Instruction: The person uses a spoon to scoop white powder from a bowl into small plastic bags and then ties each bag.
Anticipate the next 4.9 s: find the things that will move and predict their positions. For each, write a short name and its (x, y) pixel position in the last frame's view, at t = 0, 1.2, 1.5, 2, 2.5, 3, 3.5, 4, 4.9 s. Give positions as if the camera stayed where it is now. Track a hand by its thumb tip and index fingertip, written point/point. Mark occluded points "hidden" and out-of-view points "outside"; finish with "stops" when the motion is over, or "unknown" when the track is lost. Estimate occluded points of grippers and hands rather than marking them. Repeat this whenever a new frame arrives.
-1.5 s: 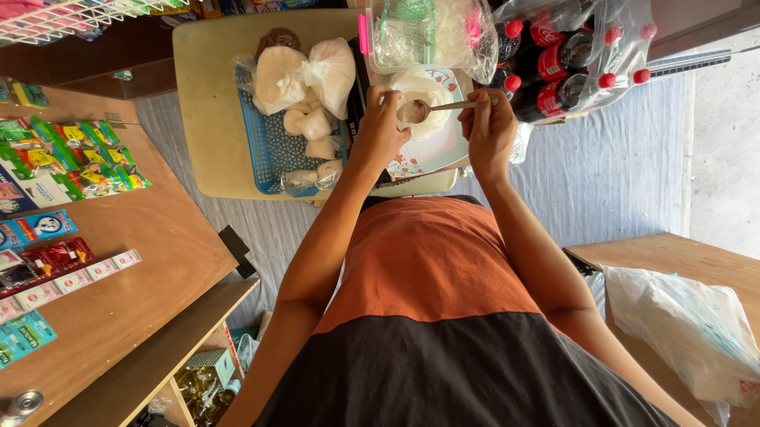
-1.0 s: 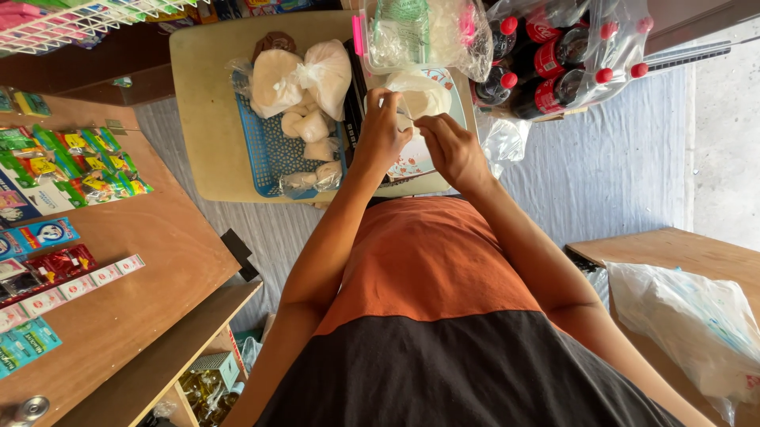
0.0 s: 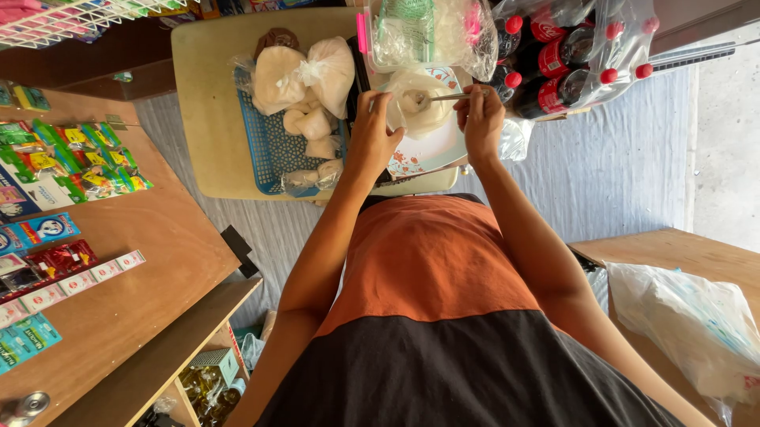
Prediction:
metal spoon: (444, 98) (417, 112) (434, 102) (426, 104) (437, 101) (437, 101) (450, 97) (452, 97) (439, 102)
left hand: (403, 131)/(392, 95) (414, 127)/(401, 92) (405, 127)/(391, 91) (400, 133)/(387, 97) (401, 131)/(387, 94) (402, 130)/(389, 92) (407, 123)/(398, 91) stops
right hand: (478, 87)/(464, 92) (434, 123)/(428, 113) (475, 105)/(467, 103) (440, 107)/(435, 103) (446, 113)/(441, 106) (462, 90)/(454, 95) (483, 86)/(471, 90) (502, 83)/(485, 89) (479, 108)/(471, 106)

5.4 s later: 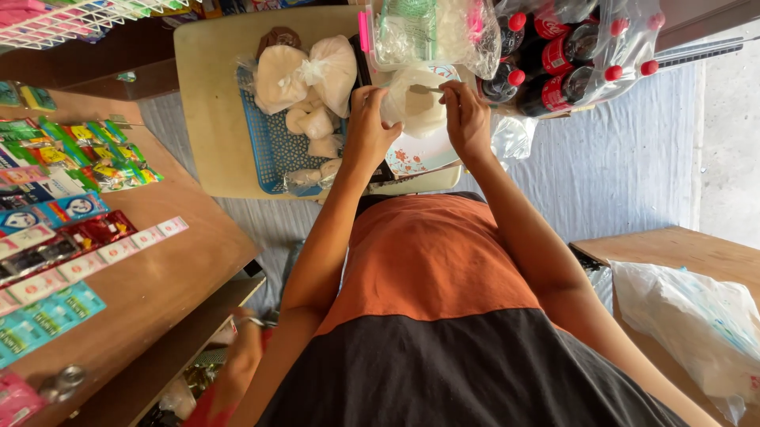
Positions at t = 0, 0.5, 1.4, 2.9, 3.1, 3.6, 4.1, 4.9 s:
small clear bag of powder: (391, 111) (391, 112) (396, 114) (388, 111) (397, 109) (403, 112) (408, 119) (377, 130)
left hand: (401, 125)/(387, 89) (401, 125)/(387, 90) (405, 124)/(392, 87) (407, 122)/(387, 85) (401, 99)/(383, 74) (396, 114)/(400, 91) (383, 120)/(398, 106) (327, 177)/(324, 171)
right hand: (450, 90)/(444, 88) (440, 102)/(434, 97) (491, 80)/(475, 88) (391, 142)/(397, 89) (410, 111)/(397, 101) (438, 63)/(415, 77) (435, 70)/(411, 76) (393, 93)/(377, 102)

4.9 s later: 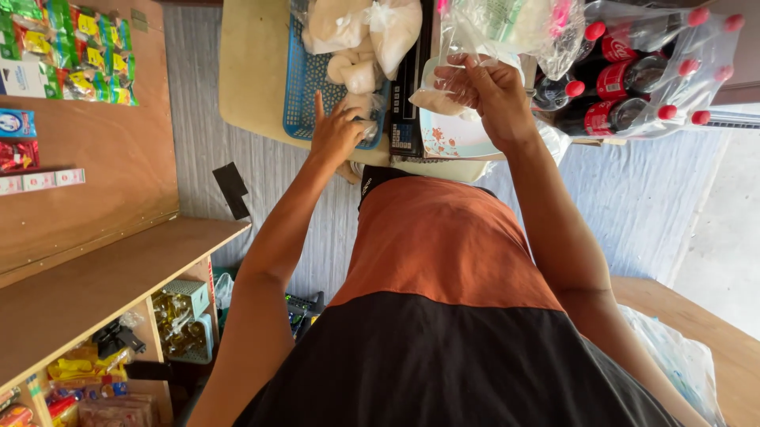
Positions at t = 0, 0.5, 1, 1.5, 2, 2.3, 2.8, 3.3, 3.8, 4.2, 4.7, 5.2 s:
small clear bag of powder: (442, 95) (472, 74) (544, 59) (560, 53) (555, 53) (553, 53) (455, 88) (326, 106) (331, 136) (338, 133) (343, 129) (355, 126)
small clear bag of powder: (366, 128) (421, 80) (497, 47) (511, 43) (515, 37) (521, 37) (432, 74) (287, 101) (305, 126) (308, 126) (316, 123) (317, 123)
left hand: (359, 137)/(358, 130) (403, 42)/(410, 54) outside outside outside outside (439, 44)/(454, 42) (280, 87)/(290, 87) (283, 115)/(288, 116) (287, 129)/(292, 128) (318, 122)/(312, 109) (374, 49)/(368, 39)
right hand: (473, 59)/(451, 65) (497, 43)/(472, 57) (570, 16)/(536, 33) (585, 9)/(550, 33) (558, 35)/(538, 42) (562, 36)/(539, 38) (467, 87)/(452, 73) (341, 106)/(334, 109) (335, 137)/(329, 134) (339, 142)/(332, 136) (355, 137)/(349, 127) (433, 110)/(424, 104)

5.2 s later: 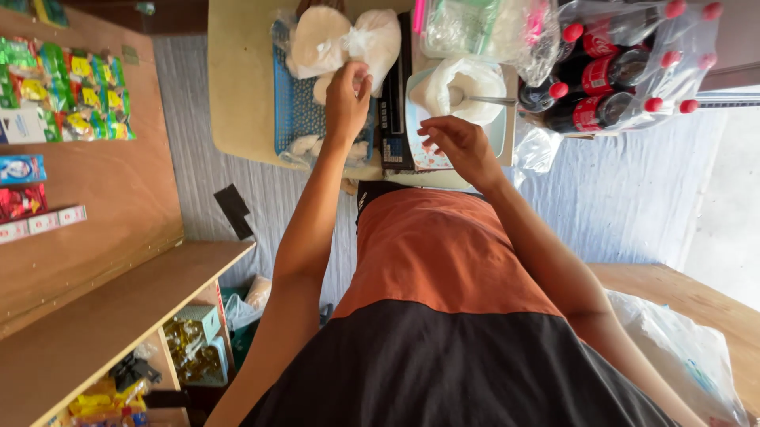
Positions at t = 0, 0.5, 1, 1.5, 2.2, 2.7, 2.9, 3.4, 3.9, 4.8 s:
green-printed pack of plastic bags: (465, 23) (465, 23) (474, 9) (473, 11) (464, 20) (467, 17) (466, 15) (467, 16) (467, 17) (477, 11)
left hand: (369, 74)/(363, 65) outside (468, 6)/(458, 1) (449, 2)/(449, 17) (445, 14)/(446, 22) (451, 11)/(449, 18) (456, 15)/(453, 18) (453, 21)/(453, 24) (459, 24)/(460, 22) (475, 9)/outside
right hand: (432, 130)/(422, 125) (512, 99)/(501, 96) (511, 102)/(503, 97) (502, 93)/(494, 87) (501, 90)/(492, 85) (506, 50)/(505, 42) (492, 35)/(493, 21) (466, 36)/(473, 21) (468, 31)/(482, 12) (469, 24)/(478, 4)

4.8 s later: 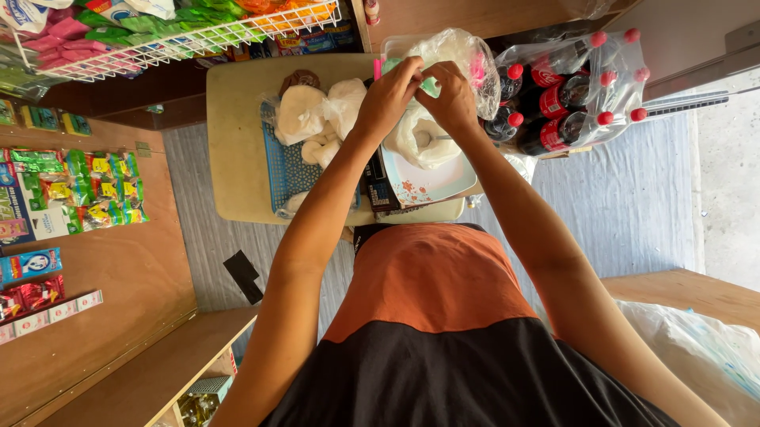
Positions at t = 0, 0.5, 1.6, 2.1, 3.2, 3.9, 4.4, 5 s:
green-printed pack of plastic bags: (425, 78) (418, 71) (418, 65) (420, 74) (413, 66) (408, 75) (409, 91) (416, 94)
empty small clear plastic bag: hidden hidden hidden hidden hidden hidden (402, 113) (437, 116)
left hand: (417, 82)/(417, 64) (416, 85)/(411, 66) (418, 87)/(419, 61) (415, 93)/(416, 79) (399, 74)/(396, 60) (402, 82)/(393, 81) (392, 108)/(384, 84) (407, 104)/(395, 88)
right hand: (417, 91)/(422, 75) (423, 82)/(426, 75) (435, 73)/(438, 72) (457, 60)/(453, 61) (420, 77)/(434, 62) (422, 90)/(428, 89) (402, 118)/(408, 115) (474, 105)/(463, 103)

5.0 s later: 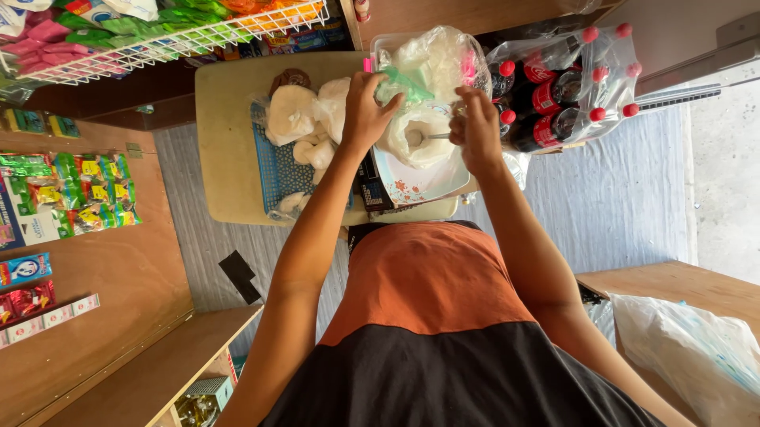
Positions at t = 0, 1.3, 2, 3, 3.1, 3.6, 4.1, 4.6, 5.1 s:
green-printed pack of plastic bags: (408, 83) (425, 86) stops
empty small clear plastic bag: (430, 104) (439, 153) (386, 165) (413, 141) (413, 142) (417, 142) (425, 137) (420, 135) (423, 154)
left hand: (399, 94)/(387, 78) (405, 172)/(407, 163) (351, 154)/(363, 160) (358, 141)/(364, 138) (363, 141)/(368, 144) (371, 142)/(371, 153) (377, 152)/(384, 140) (376, 141)/(380, 147) (421, 173)/(407, 132)
right hand: (467, 93)/(456, 91) (504, 133)/(493, 146) (445, 155)/(442, 124) (459, 138)/(450, 133) (463, 137)/(454, 140) (469, 135)/(461, 139) (483, 133)/(476, 125) (472, 138)/(468, 133) (452, 160)/(447, 153)

